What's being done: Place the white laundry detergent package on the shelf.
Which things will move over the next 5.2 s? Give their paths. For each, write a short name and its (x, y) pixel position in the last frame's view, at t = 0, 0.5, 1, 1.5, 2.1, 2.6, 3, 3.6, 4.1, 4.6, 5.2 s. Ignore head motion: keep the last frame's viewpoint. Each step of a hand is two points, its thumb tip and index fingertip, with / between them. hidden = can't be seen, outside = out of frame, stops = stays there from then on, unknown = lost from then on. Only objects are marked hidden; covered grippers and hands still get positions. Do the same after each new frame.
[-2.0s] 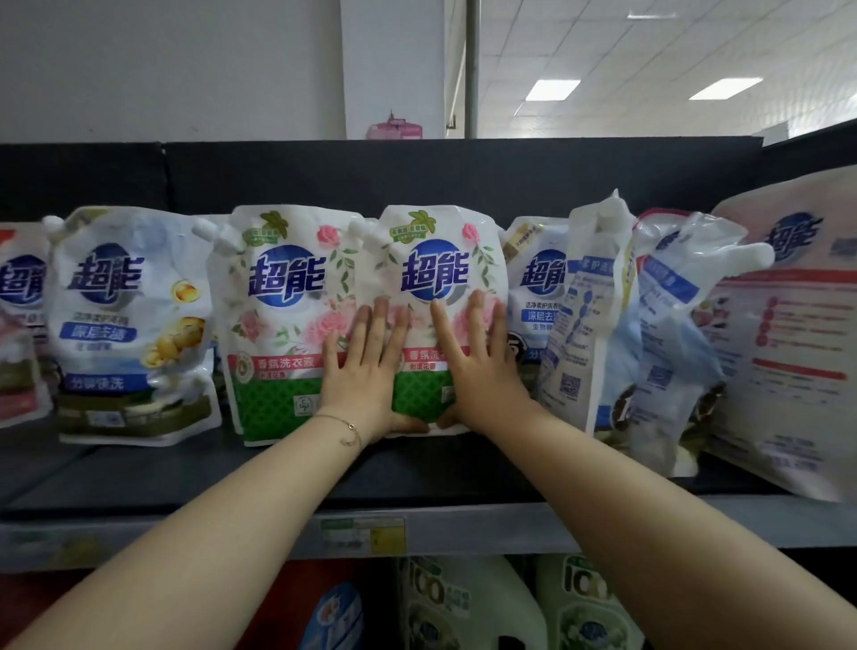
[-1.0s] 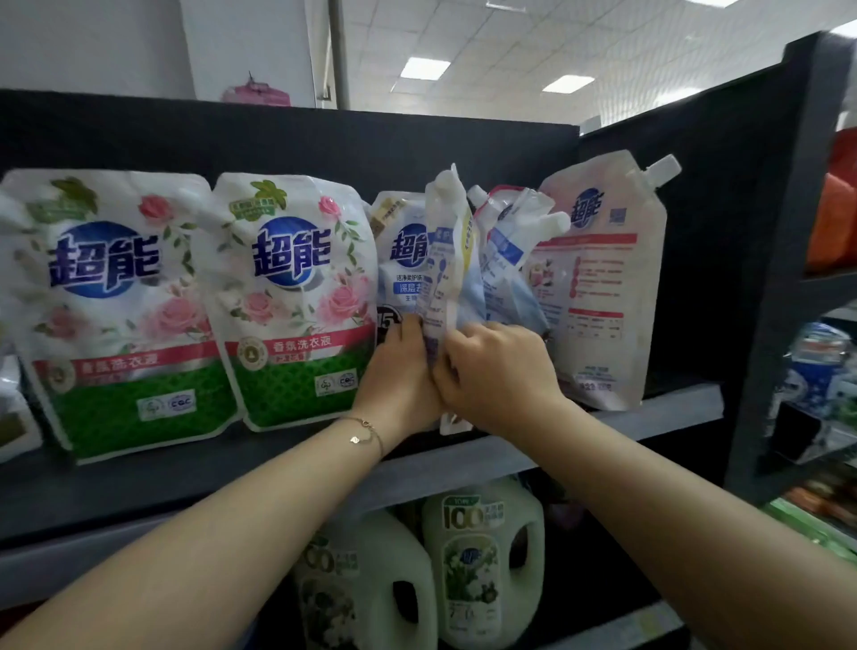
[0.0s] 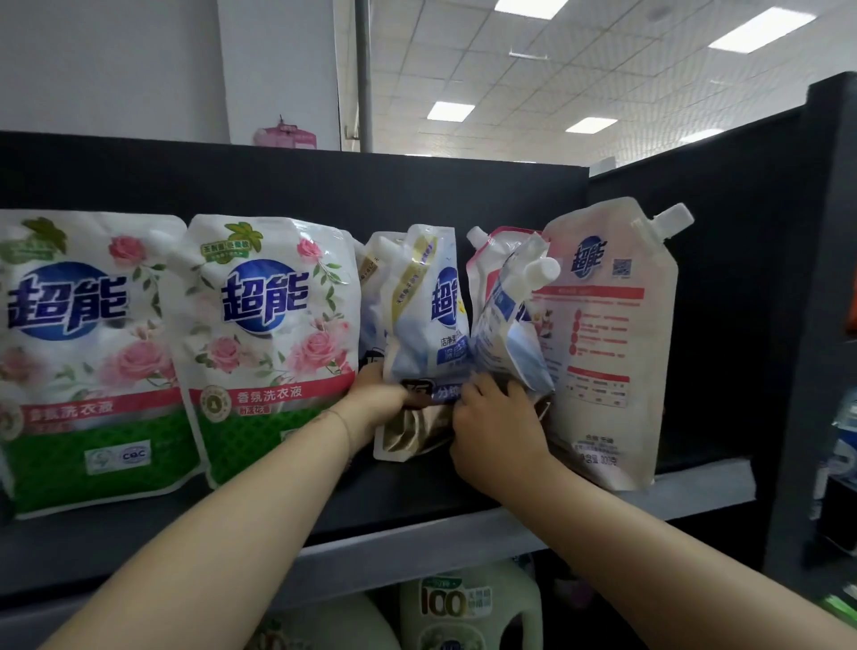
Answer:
white and blue detergent pouch: (422, 342) (420, 333) (397, 299) (397, 299) (397, 299) hidden hidden hidden hidden hidden hidden
white and blue detergent pouch: (512, 338) (505, 343) (503, 340) (474, 348) (466, 345) (436, 337) (445, 343) (424, 342) stops
left hand: (436, 403)/(420, 373) (438, 371)/(360, 304) (533, 367)/(484, 331) (429, 300)/(431, 327) (468, 385)/(412, 347) (402, 351)/(397, 346) (424, 361)/(415, 339) (398, 411)/(416, 323) (427, 431)/(430, 372) (517, 432)/(515, 404) (680, 436)/(584, 355)
right hand: (454, 433)/(461, 409) (456, 421)/(458, 387) (441, 443)/(429, 432) (488, 412)/(496, 372) (459, 334)/(498, 322) (423, 402)/(475, 329) (453, 435)/(443, 324) (420, 439)/(439, 312) (456, 416)/(461, 377) (539, 405)/(570, 417) (628, 394)/(656, 379)

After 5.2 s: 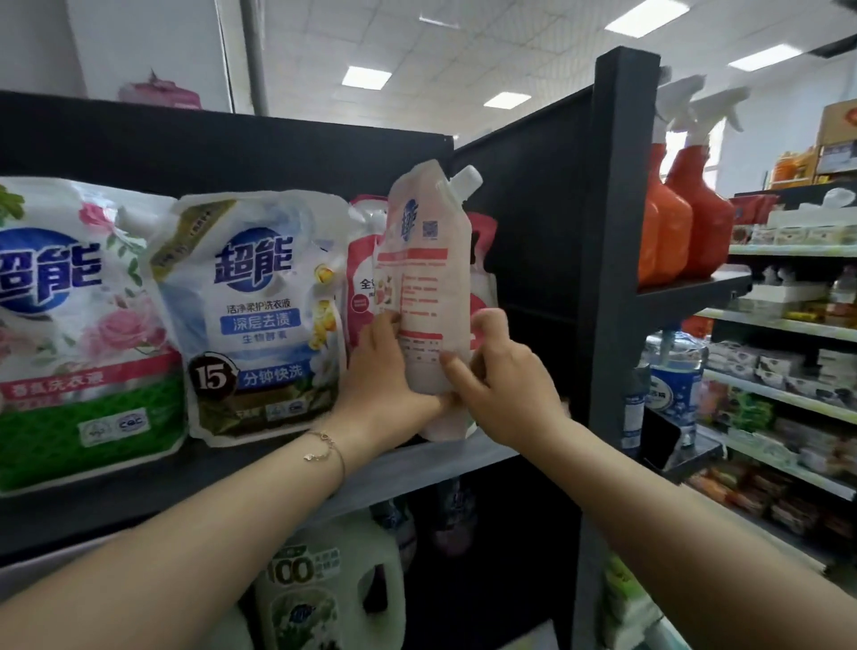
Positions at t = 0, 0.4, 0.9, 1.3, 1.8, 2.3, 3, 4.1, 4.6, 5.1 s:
white and green rose-print detergent pouch: (428, 302) (403, 294) (354, 312) (332, 311) (271, 294) outside outside outside stops
pink and white detergent pouch with handle: (483, 268) (483, 268) (483, 268) (483, 268) (483, 268) (483, 268) (483, 268) (483, 268) (483, 268) (454, 294)
left hand: (480, 386)/(414, 318) (439, 361)/(388, 320) (376, 403)/(333, 332) (332, 412)/(323, 359) (261, 370)/(255, 345) outside outside (60, 420)/(44, 412) (361, 391)/(349, 378) (407, 318)/(384, 320)
right hand: (442, 351)/(468, 335) (407, 353)/(411, 345) (388, 355)/(399, 344) (375, 355)/(386, 334) (327, 349)/(357, 326) (28, 362)/(115, 337) outside (88, 437)/(129, 415) (394, 381)/(408, 357) (472, 300)/(499, 312)

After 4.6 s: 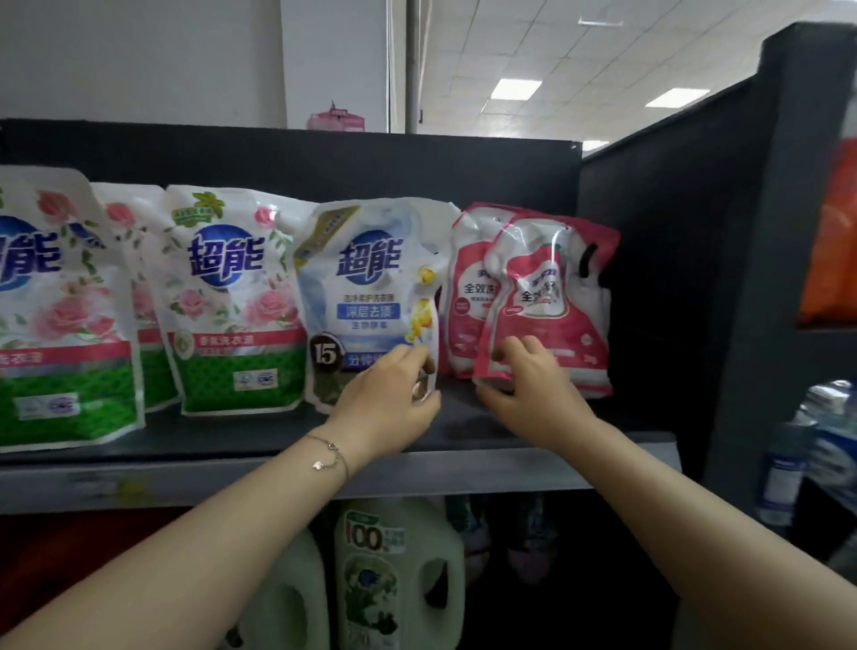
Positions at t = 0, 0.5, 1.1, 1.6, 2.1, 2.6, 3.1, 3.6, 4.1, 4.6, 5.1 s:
pink and white detergent pouch with handle: (549, 306) (543, 310) (525, 307) (509, 309) (516, 307) (523, 307) (522, 305) (503, 297) (508, 298) (515, 305) (515, 305)
left hand: (442, 386)/(434, 373) (502, 324)/(481, 324) (525, 302)/(503, 312) (490, 289)/(467, 295) (472, 294)/(462, 302) (470, 294)/(468, 312) (541, 408)/(551, 301) (500, 384)/(503, 281) (512, 414)/(501, 330) (353, 393)/(346, 280) (351, 370)/(346, 265)
right hand: (477, 383)/(495, 363) (578, 315)/(610, 331) (560, 308)/(582, 322) (544, 308)/(563, 324) (574, 293)/(582, 333) (589, 307)/(577, 335) (534, 409)/(547, 292) (504, 391)/(516, 284) (503, 381)/(512, 296) (396, 375)/(392, 283) (389, 385)/(371, 270)

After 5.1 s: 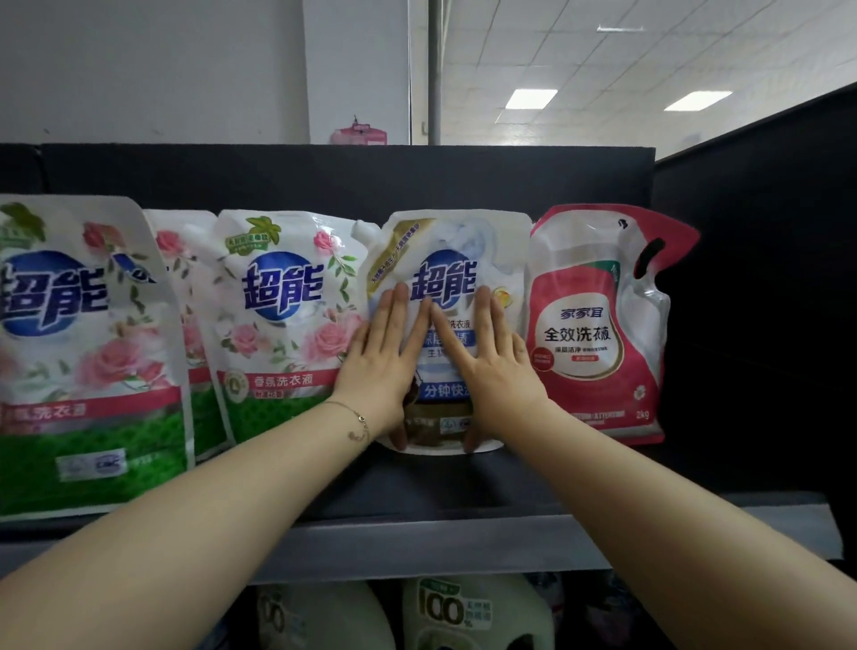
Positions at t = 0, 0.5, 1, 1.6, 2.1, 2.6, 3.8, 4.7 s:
white and green rose-print detergent pouch: (80, 355) (80, 355) (80, 355) (80, 355) (80, 355) (107, 351) (118, 348) (125, 349)
white and green rose-print detergent pouch: (288, 324) (288, 324) (294, 334) (307, 327) (300, 353) stops
left hand: (414, 409)/(415, 294) (400, 392)/(418, 298) (277, 443)/(258, 307) (294, 394)/(236, 313) (267, 446)/(277, 356) (21, 452)/outside (75, 498)/outside outside
right hand: (458, 426)/(443, 298) (455, 420)/(445, 294) (347, 402)/(297, 305) (323, 386)/(284, 304) (263, 393)/(274, 348) (88, 423)/(168, 390) (66, 499)/(63, 360) outside

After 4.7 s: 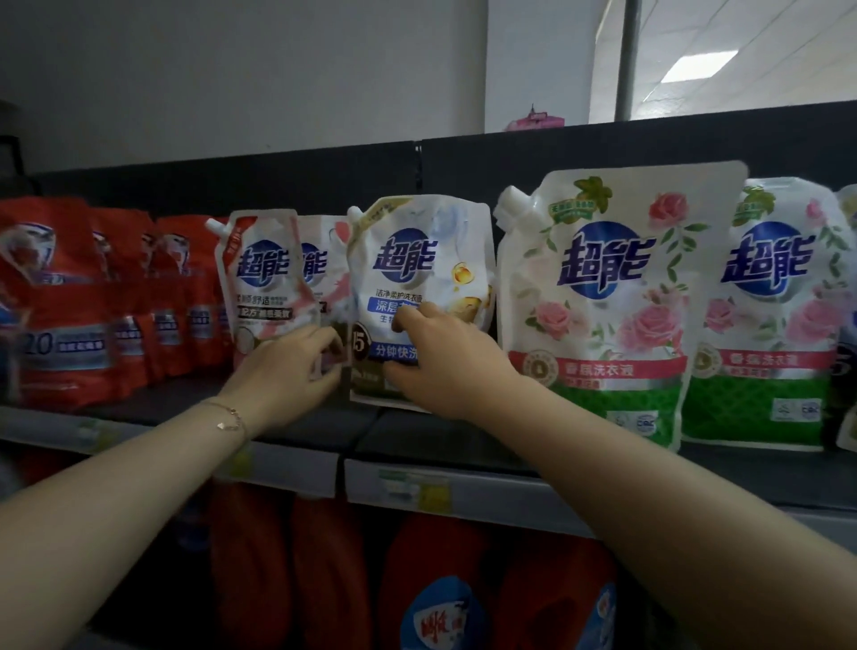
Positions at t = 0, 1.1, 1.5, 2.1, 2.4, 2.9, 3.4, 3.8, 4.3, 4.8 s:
white and blue detergent pouch: (419, 300) (414, 306) (417, 305) (418, 307) (421, 305) (425, 307) (426, 308) (424, 305) (447, 304) (447, 304)
left hand: (344, 363)/(342, 356) (350, 302)/(362, 302) (338, 303)/(332, 297) (366, 313)/(372, 313) (383, 342)/(374, 312) (391, 343)/(371, 313) (400, 340)/(360, 314) (359, 353)/(352, 325) (251, 341)/(235, 328) (265, 350)/(256, 325)
right hand: (382, 353)/(395, 319) (452, 313)/(458, 299) (443, 317)/(467, 305) (422, 335)/(450, 331) (415, 339)/(446, 330) (420, 337)/(450, 321) (388, 371)/(444, 293) (381, 360)/(425, 311) (261, 359)/(284, 328) (269, 353)/(285, 308)

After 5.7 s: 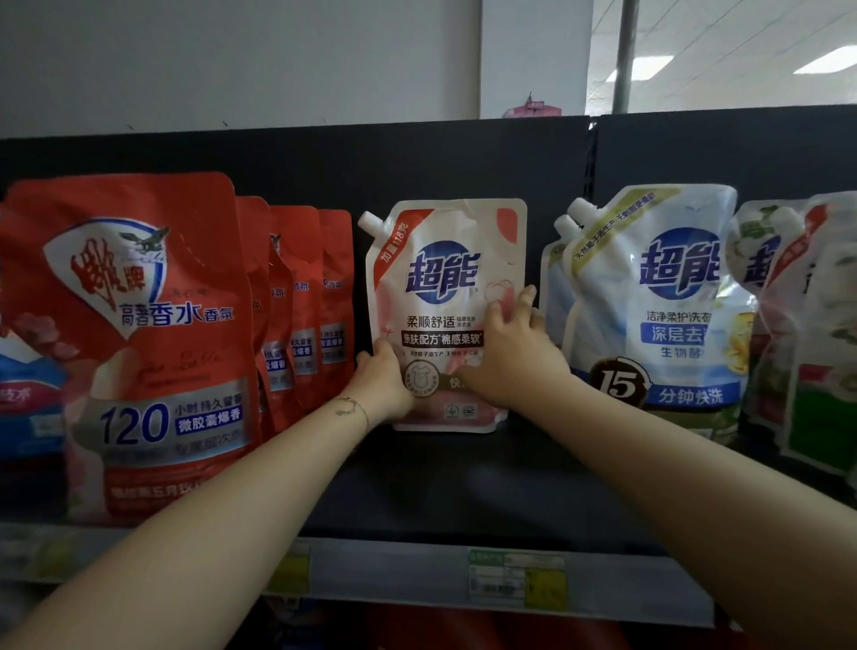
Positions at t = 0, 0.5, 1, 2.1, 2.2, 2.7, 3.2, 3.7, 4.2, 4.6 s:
red detergent pouch: (145, 346) (145, 346) (145, 346) (219, 338) (220, 336) (226, 336) (233, 336) stops
left hand: (441, 404)/(393, 346) (424, 413)/(404, 357) (354, 483)/(337, 442) (55, 305)/(83, 330) (66, 300)/(86, 331) (79, 311)/(106, 333) (78, 334)/(139, 381) (103, 343)/(163, 365) (132, 365)/(170, 370) (145, 365)/(194, 364)
right hand: (453, 359)/(494, 292) (450, 419)/(462, 368) (392, 504)/(407, 446) (98, 471)/(94, 400) (97, 467)/(100, 392) (84, 481)/(105, 392) (144, 383)/(289, 334) (163, 384)/(236, 358) (176, 385)/(213, 369) (158, 394)/(199, 379)

